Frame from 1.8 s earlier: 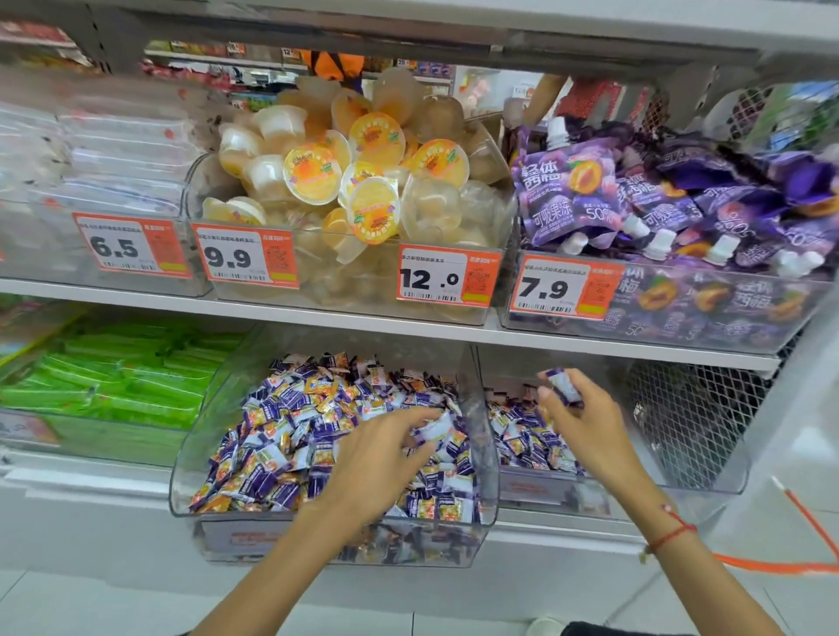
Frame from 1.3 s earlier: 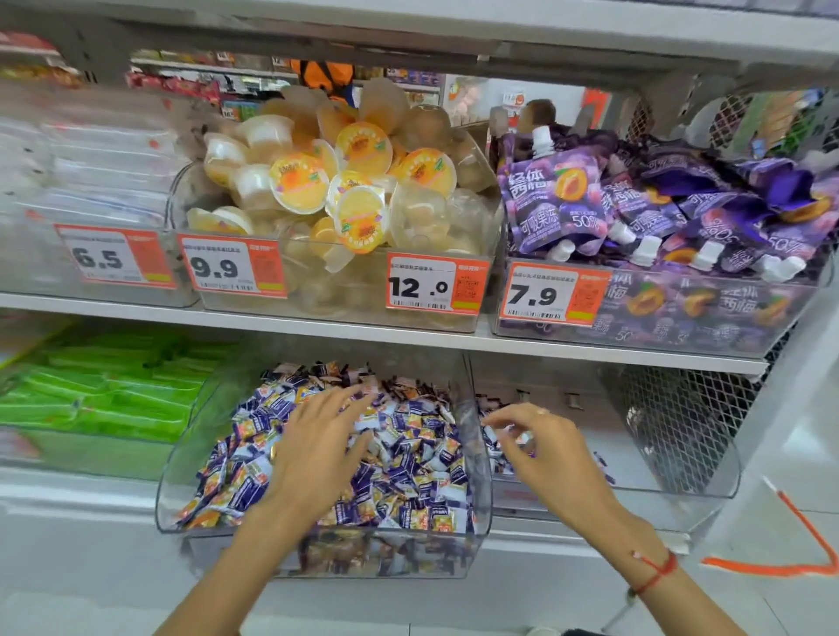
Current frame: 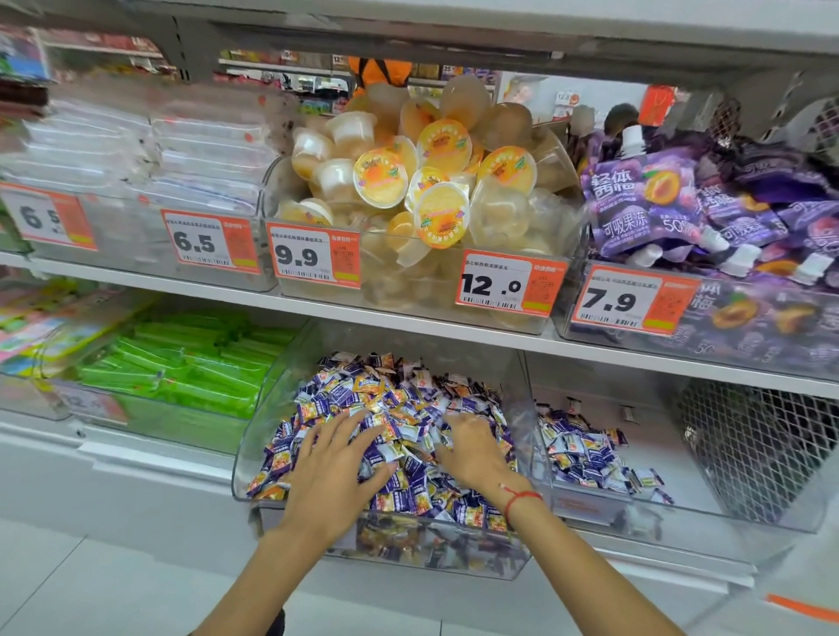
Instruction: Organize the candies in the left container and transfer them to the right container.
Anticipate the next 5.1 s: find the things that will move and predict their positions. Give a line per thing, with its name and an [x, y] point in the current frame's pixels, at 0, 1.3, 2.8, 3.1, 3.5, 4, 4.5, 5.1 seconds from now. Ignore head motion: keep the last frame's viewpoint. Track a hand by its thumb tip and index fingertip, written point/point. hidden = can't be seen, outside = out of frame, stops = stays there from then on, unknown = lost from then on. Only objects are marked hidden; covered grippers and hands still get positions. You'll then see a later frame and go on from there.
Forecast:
purple and white wrapped candy: hidden hidden hidden hidden hidden hidden [431, 454] [594, 437]
left hand: [398, 457]/[386, 416] [424, 447]/[427, 436] [382, 465]/[377, 432] [374, 456]/[368, 422] [367, 453]/[369, 426] [399, 459]/[395, 434] [420, 446]/[422, 410] [411, 456]/[409, 441]
right hand: [439, 438]/[442, 409] [456, 485]/[449, 452] [487, 470]/[474, 440] [421, 426]/[463, 391] [426, 464]/[414, 436] [433, 473]/[431, 431] [428, 457]/[430, 428] [591, 409]/[584, 411]

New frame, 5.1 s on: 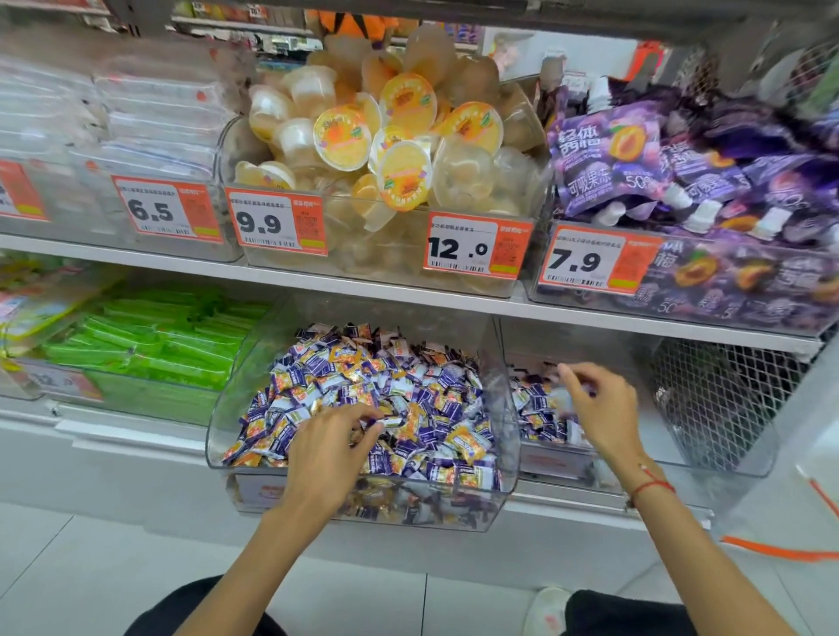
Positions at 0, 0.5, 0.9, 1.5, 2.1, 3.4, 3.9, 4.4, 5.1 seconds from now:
purple and white wrapped candy: hidden [399, 416] [534, 378] hidden hidden hidden hidden hidden hidden
purple and white wrapped candy: hidden hidden hidden hidden hidden [491, 371] [603, 413] hidden hidden
left hand: [383, 420]/[382, 407] [387, 416]/[393, 405] [355, 425]/[355, 397] [352, 414]/[359, 394] [346, 409]/[352, 394] [428, 399]/[428, 377] [525, 395]/[532, 367] [340, 402]/[324, 391] [324, 381]/[321, 373]
right hand: [560, 371]/[554, 373] [403, 425]/[399, 394] [540, 389]/[542, 377] [411, 401]/[403, 378] [390, 423]/[385, 399] [481, 383]/[478, 371] [582, 413]/[578, 390] [391, 382]/[382, 371] [394, 399]/[390, 386]

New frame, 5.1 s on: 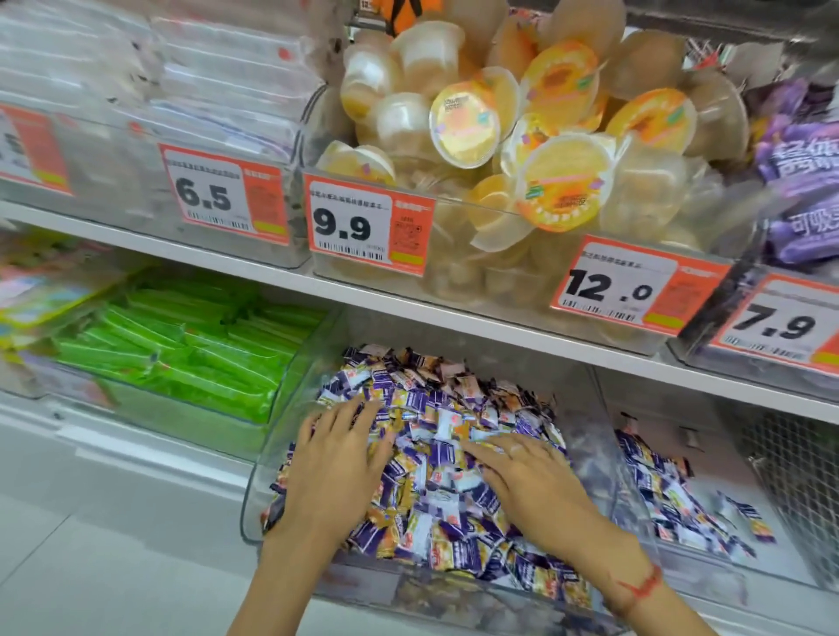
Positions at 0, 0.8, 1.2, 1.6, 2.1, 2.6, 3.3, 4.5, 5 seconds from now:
purple and white wrapped candy: hidden [486, 418] [541, 436] [556, 434] [522, 462] [731, 447] hidden hidden hidden
purple and white wrapped candy: hidden hidden hidden hidden [436, 475] [684, 446] hidden hidden hidden
left hand: [390, 428]/[378, 410] [384, 422]/[389, 395] [450, 437]/[447, 417] [465, 441]/[454, 422] [447, 473]/[431, 452] [695, 447]/[673, 414] [379, 496]/[391, 460] [398, 446]/[398, 434] [414, 476]/[401, 434]
right hand: [472, 459]/[460, 435] [466, 425]/[459, 415] [512, 440]/[507, 429] [538, 432]/[525, 417] [505, 469]/[504, 450] [715, 455]/[710, 434] [522, 416]/[496, 407] [500, 462]/[487, 447] [440, 505]/[417, 462]

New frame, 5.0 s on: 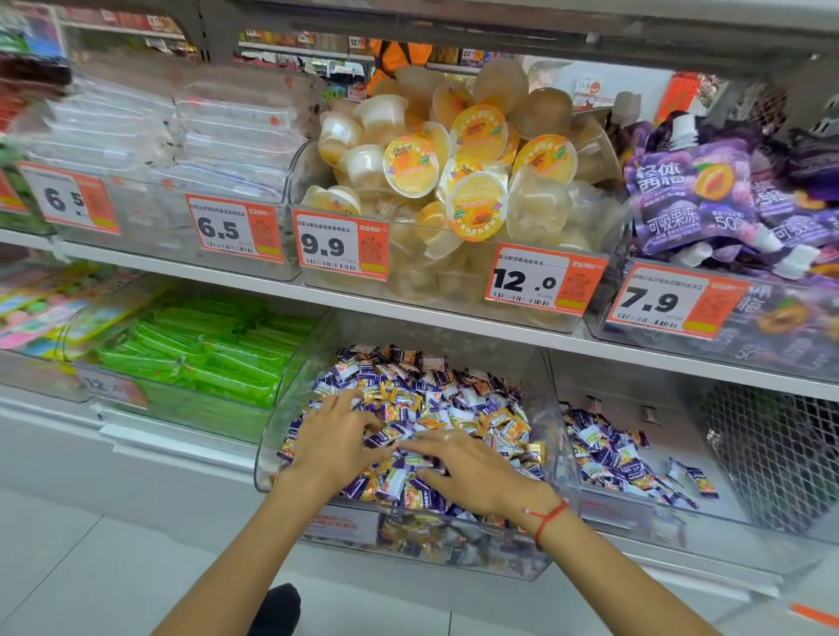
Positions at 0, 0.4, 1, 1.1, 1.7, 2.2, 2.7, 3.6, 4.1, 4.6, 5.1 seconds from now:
purple and white wrapped candy: hidden [435, 427] [572, 427] [624, 411] hidden hidden hidden hidden hidden hidden hidden
purple and white wrapped candy: hidden hidden hidden hidden [536, 418] [618, 411] hidden hidden hidden hidden hidden
purple and white wrapped candy: hidden hidden hidden hidden hidden hidden hidden [408, 429] [426, 430] [607, 408] hidden
left hand: [393, 444]/[384, 413] [390, 430]/[387, 407] [437, 441]/[435, 413] [457, 440]/[455, 411] [537, 436]/[540, 401] [491, 430]/[493, 388] [390, 425]/[390, 393] [415, 421]/[411, 408] [438, 435]/[429, 413] [605, 410]/[601, 387] [389, 446]/[393, 414]
right hand: [414, 463]/[396, 432] [427, 431]/[426, 421] [568, 435]/[558, 415] [614, 420]/[607, 400] [535, 422]/[523, 409] [621, 414]/[618, 408] [486, 400]/[475, 388] [444, 446]/[437, 417] [507, 421]/[494, 407] [639, 450]/[635, 392] [517, 434]/[502, 428]

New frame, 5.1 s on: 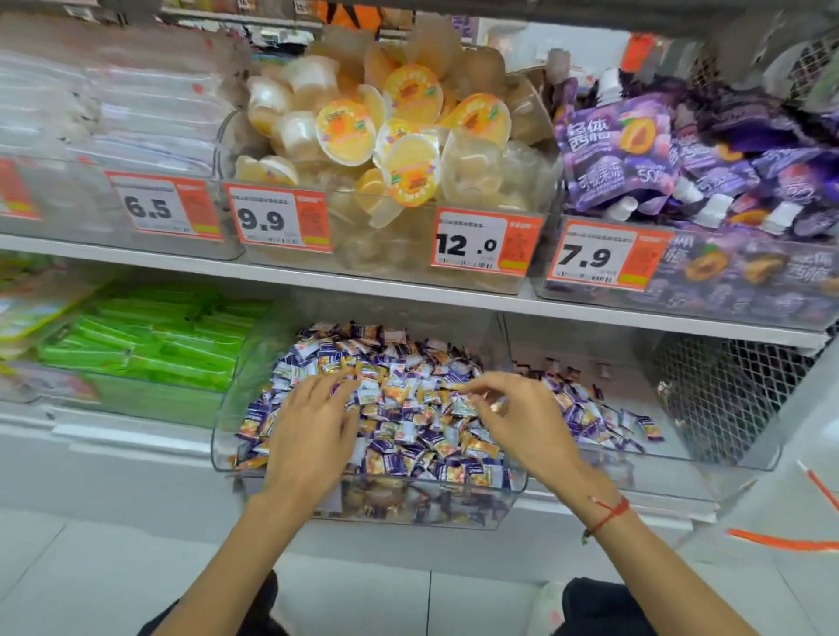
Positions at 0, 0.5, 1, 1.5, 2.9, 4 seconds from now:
purple and white wrapped candy: hidden hidden [430, 399] [448, 396] [577, 375] hidden
left hand: [350, 419]/[352, 388] [333, 425]/[332, 420] [331, 431]/[331, 410] [394, 408]/[391, 388] [554, 386]/[538, 354] [361, 376]/[345, 372]
right hand: [471, 396]/[457, 391] [371, 393]/[387, 357] [419, 418]/[404, 370] [437, 395]/[433, 379] [572, 385]/[572, 358] [393, 402]/[392, 380]

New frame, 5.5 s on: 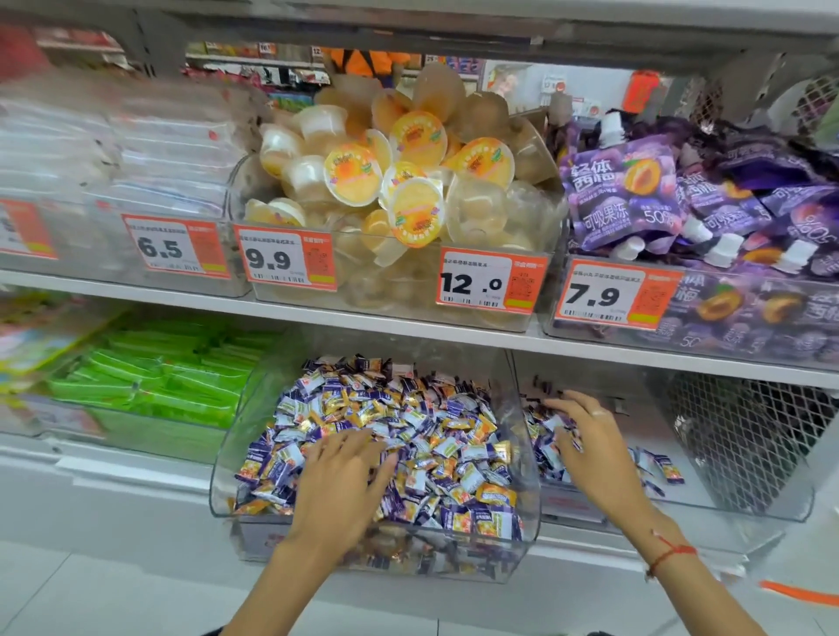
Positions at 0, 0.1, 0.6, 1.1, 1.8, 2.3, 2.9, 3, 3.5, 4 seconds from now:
purple and white wrapped candy: hidden hidden hidden hidden [398, 413] [441, 427] [594, 433] [602, 439] hidden hidden
left hand: [394, 452]/[385, 451] [362, 436]/[356, 437] [351, 437]/[346, 420] [366, 425]/[384, 402] [370, 433]/[369, 418] [367, 437]/[369, 413] [548, 412]/[554, 372] [503, 416]/[511, 375] [344, 449]/[327, 440] [341, 446]/[323, 426]
right hand: [561, 431]/[547, 404] [528, 419]/[514, 401] [395, 431]/[401, 399] [416, 432]/[403, 408] [391, 419]/[384, 395] [421, 442]/[412, 420] [580, 449]/[568, 404] [595, 457]/[576, 422] [415, 408]/[413, 378] [346, 387]/[356, 367]

